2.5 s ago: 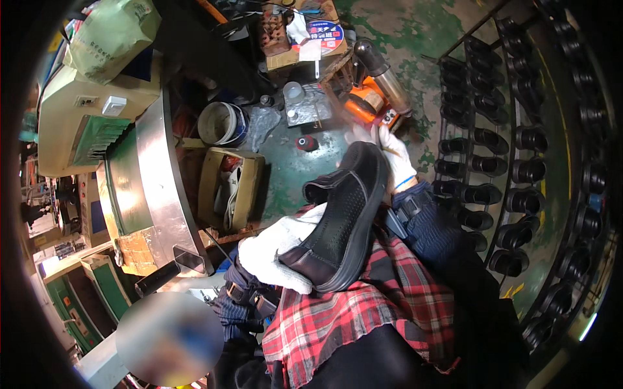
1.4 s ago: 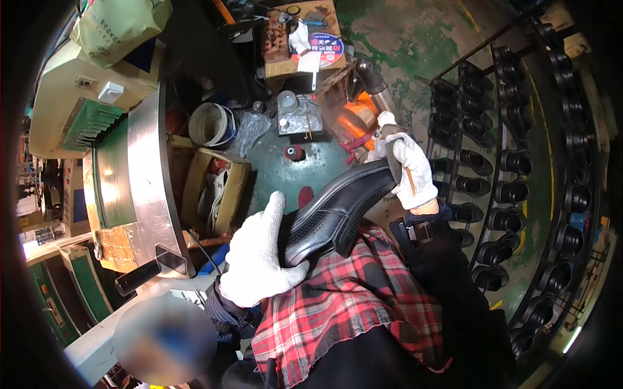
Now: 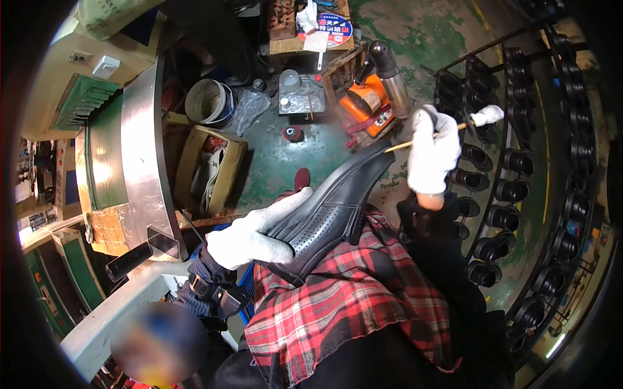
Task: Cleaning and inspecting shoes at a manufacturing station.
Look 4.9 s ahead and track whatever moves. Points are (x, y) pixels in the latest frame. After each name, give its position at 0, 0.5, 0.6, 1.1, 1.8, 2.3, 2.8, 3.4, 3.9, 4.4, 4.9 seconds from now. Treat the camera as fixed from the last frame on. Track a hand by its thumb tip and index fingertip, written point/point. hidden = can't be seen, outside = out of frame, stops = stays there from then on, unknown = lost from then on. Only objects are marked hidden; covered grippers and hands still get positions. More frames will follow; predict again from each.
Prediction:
black slip-on shoe: (326, 214) (311, 185) (310, 184) (327, 187) (425, 205) (444, 261) (458, 323) (465, 296) stops
black slip-on shoe: hidden hidden hidden (440, 334) (440, 334) (440, 334) (440, 334) (441, 333) (420, 313) (410, 208) (415, 198)
wooden stick with white cloth tip: (448, 130) (427, 156) (423, 159) (406, 169) (463, 284) (462, 299) (445, 323) (436, 343) (421, 328) (424, 242) (466, 197)
small grey abrasive pad: (426, 119) (402, 152) (394, 159) (354, 158) (447, 256) hidden hidden hidden hidden hidden (459, 207)
left hand: (288, 258)/(308, 197) (276, 167)/(309, 170) (278, 159)/(311, 169) (321, 173)/(327, 161) (425, 200)/(437, 209) (436, 236)/(433, 257) (440, 294)/(424, 303) (391, 223)/(382, 234) (378, 230)/(372, 232) (368, 209)/(382, 200) (376, 173)/(385, 191)
right hand: (420, 118)/(423, 114) (405, 142)/(407, 133) (399, 149)/(401, 140) (342, 165)/(353, 154) (439, 253)/(452, 256) (446, 297)/(445, 291) (434, 319)/(436, 320) (429, 334)/(429, 337) (410, 314)/(407, 319) (396, 246)/(400, 245) (465, 203)/(464, 196)

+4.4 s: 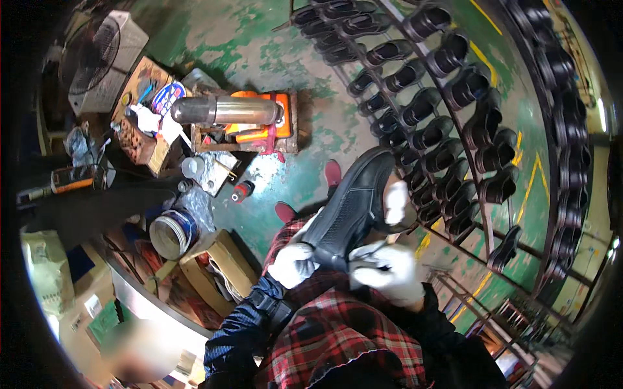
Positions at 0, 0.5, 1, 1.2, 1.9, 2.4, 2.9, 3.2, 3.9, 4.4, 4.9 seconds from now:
black slip-on shoe: (350, 209) (351, 187) (345, 172) (345, 163) (308, 149) (303, 147) (306, 150) (317, 137) (308, 242) (288, 296) (307, 282)
wooden stick with white cloth tip: (391, 233) (405, 128) (394, 117) (396, 121) (331, 103) (314, 95) (320, 98) (334, 89) (366, 142) (350, 219) (442, 179)
small grey abrasive pad: hidden (406, 147) (398, 136) (391, 126) (327, 107) (312, 104) (314, 108) (334, 92) (360, 155) (286, 240) (353, 173)
left hand: (311, 253)/(328, 214) (297, 202)/(327, 196) (307, 200)/(327, 196) (299, 184)/(315, 176) (279, 181)/(288, 172) (281, 192)/(291, 183) (289, 185)/(305, 175) (295, 165)/(308, 156) (271, 293)/(287, 247) (266, 343)/(265, 275) (281, 355)/(276, 280)
right hand: (362, 267)/(368, 259) (408, 137)/(401, 128) (402, 125)/(392, 119) (393, 114)/(386, 109) (325, 95)/(320, 92) (310, 93)/(302, 95) (309, 96)/(306, 100) (326, 83)/(322, 82) (370, 145)/(359, 137) (283, 249)/(284, 227) (332, 190)/(346, 165)

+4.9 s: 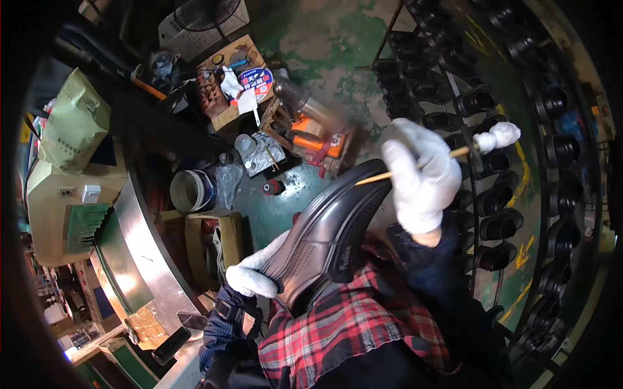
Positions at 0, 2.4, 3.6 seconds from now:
black slip-on shoe: (326, 233) (332, 187) hidden
wooden stick with white cloth tip: (440, 158) (454, 179) (479, 287)
small grey abrasive pad: (397, 141) (421, 176) (464, 279)
left hand: (269, 292)/(296, 232) (275, 221)/(322, 218) unknown
right hand: (385, 146)/(395, 136) (432, 174)/(429, 157) (462, 281)/(464, 274)

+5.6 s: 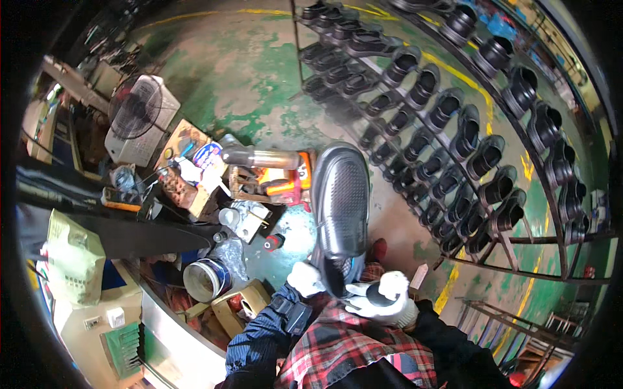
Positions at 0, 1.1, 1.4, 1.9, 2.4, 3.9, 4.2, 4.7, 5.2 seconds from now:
black slip-on shoe: (341, 216) (338, 181) (323, 178) (317, 182) (313, 171) (341, 211) (287, 220) (269, 266) (288, 278)
wooden stick with white cloth tip: (387, 295) (369, 158) (347, 151) (337, 152) (327, 142) (347, 156) (352, 164) (351, 258) (343, 197)
small grey abrasive pad: hidden (366, 160) (344, 153) (337, 157) (327, 148) (360, 166) (356, 168) (343, 174) (315, 187)
left hand: (324, 276)/(330, 261) (319, 206)/(332, 205) (311, 201)/(317, 200) (312, 209)/(313, 208) (316, 208)/(311, 206) (340, 261)/(340, 250) (293, 267)/(295, 237) (275, 320)/(271, 265) (295, 313)/(288, 265)
right hand: (373, 284)/(352, 282) (366, 150)/(362, 149) (340, 145)/(335, 149) (332, 149)/(327, 150) (325, 140)/(319, 143) (363, 154)/(355, 155) (358, 206)/(350, 197) (368, 280)/(356, 281) (318, 187)/(310, 161)

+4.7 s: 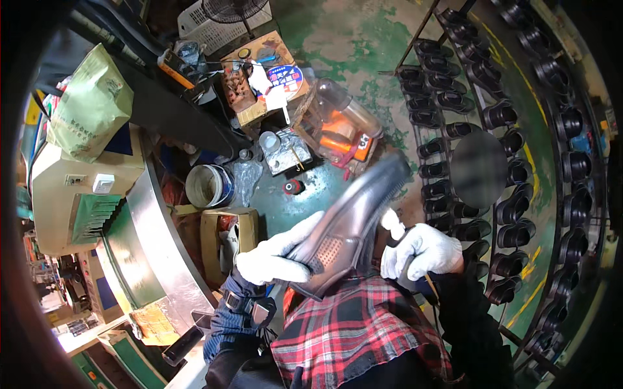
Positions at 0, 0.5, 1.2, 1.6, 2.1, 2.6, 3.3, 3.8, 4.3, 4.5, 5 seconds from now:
black slip-on shoe: (349, 226) (359, 241) (353, 248) (342, 275) (363, 279) (358, 277) (358, 287) (358, 282) (355, 290) (359, 278) (356, 283)
wooden stick with white cloth tip: (411, 253) (464, 202) (471, 153) (410, 218) (417, 229) (403, 235) (387, 250) (396, 247) (381, 270) (409, 236) (389, 250)
small grey abrasive pad: (437, 173) (448, 178) (461, 129) (395, 208) (402, 231) hidden hidden hidden hidden hidden hidden
left hand: (302, 279)/(319, 217) (333, 283)/(338, 227) (299, 313)/(316, 255) (313, 310)/(331, 258) (347, 319)/(333, 258) (349, 306)/(332, 260) (344, 302)/(332, 262) (348, 308)/(339, 265) (345, 309)/(339, 265) stops
right hand: (414, 281)/(403, 277) (452, 180)/(457, 153) (470, 117)/(461, 107) (394, 204)/(384, 198) (399, 234)/(394, 232) (387, 258)/(385, 250) (372, 271)/(366, 266) (372, 268)/(373, 261) (376, 278)/(372, 270) (378, 269)/(377, 265) (366, 270)/(367, 264)

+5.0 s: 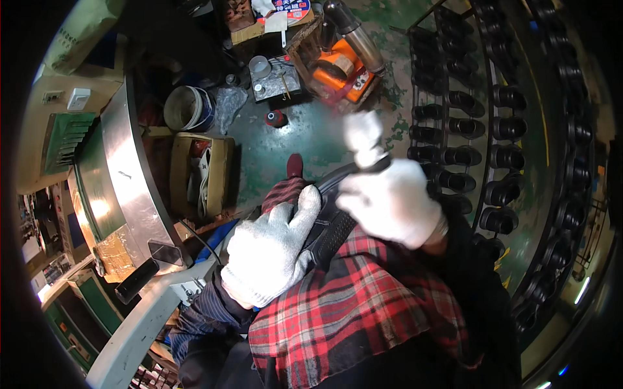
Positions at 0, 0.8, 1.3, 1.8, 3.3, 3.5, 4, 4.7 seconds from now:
black slip-on shoe: (329, 216) (336, 212) (328, 211) (290, 204) (305, 205) (305, 206) (308, 209) (310, 212)
wooden stick with white cloth tip: (378, 180) (405, 166) (388, 170) (413, 163) (350, 197) (359, 185) (362, 189) (342, 201)
small grey abrasive pad: hidden hidden hidden (398, 147) (341, 217) (340, 202) (341, 198) (323, 217)
left hand: (307, 249)/(313, 189) (303, 251)/(312, 194) (302, 250)/(310, 192) (272, 191)/(290, 176) (306, 219)/(307, 190) (304, 256)/(308, 225) (313, 249)/(326, 229) (320, 245)/(332, 226)
right hand: (344, 200)/(348, 193) (362, 184)/(369, 180) (358, 188)/(369, 185) (387, 151)/(385, 142) (336, 220)/(318, 213) (333, 203)/(323, 196) (328, 209)/(338, 204) (327, 217)/(332, 208)

